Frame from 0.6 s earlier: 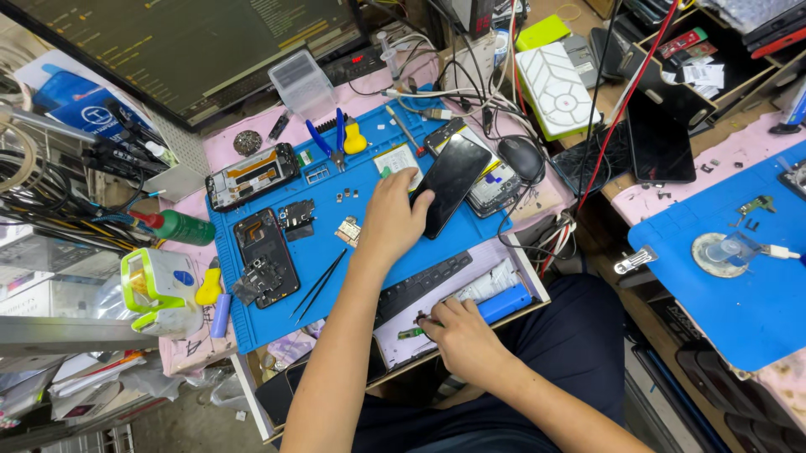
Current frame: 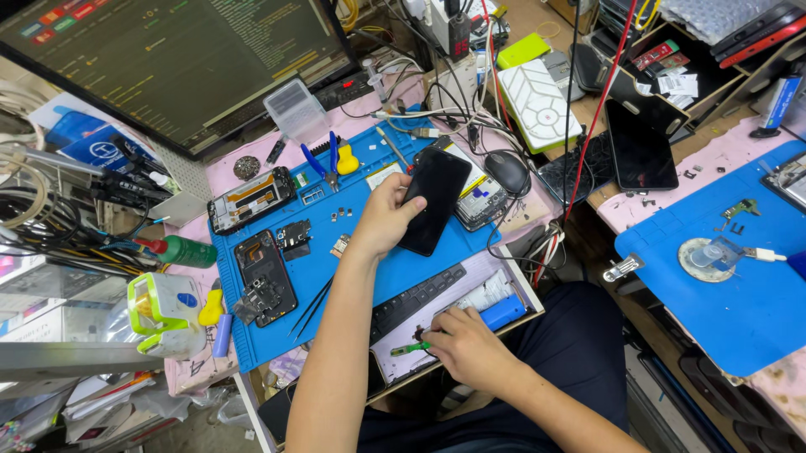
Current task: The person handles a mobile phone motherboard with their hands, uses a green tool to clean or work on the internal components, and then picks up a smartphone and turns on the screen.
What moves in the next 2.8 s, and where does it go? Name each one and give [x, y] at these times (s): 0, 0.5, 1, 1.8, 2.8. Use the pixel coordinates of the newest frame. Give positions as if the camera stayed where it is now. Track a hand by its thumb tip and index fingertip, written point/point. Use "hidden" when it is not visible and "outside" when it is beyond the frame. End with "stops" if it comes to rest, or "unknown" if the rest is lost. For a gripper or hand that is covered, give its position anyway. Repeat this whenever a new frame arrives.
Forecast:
black smartphone: [432, 201] [412, 279] [403, 301] [401, 305] [406, 313]
green-handled tool: [412, 347] [396, 363] [396, 363] hidden hidden
left hand: [425, 200]/[421, 188] [405, 280]/[406, 244] [395, 305]/[393, 265] [392, 317]/[371, 275] [389, 370]/[368, 290]
right hand: [436, 351]/[426, 340] [445, 292]/[440, 289] [435, 314]/[436, 312] [445, 306]/[437, 297] [452, 312]/[445, 301]

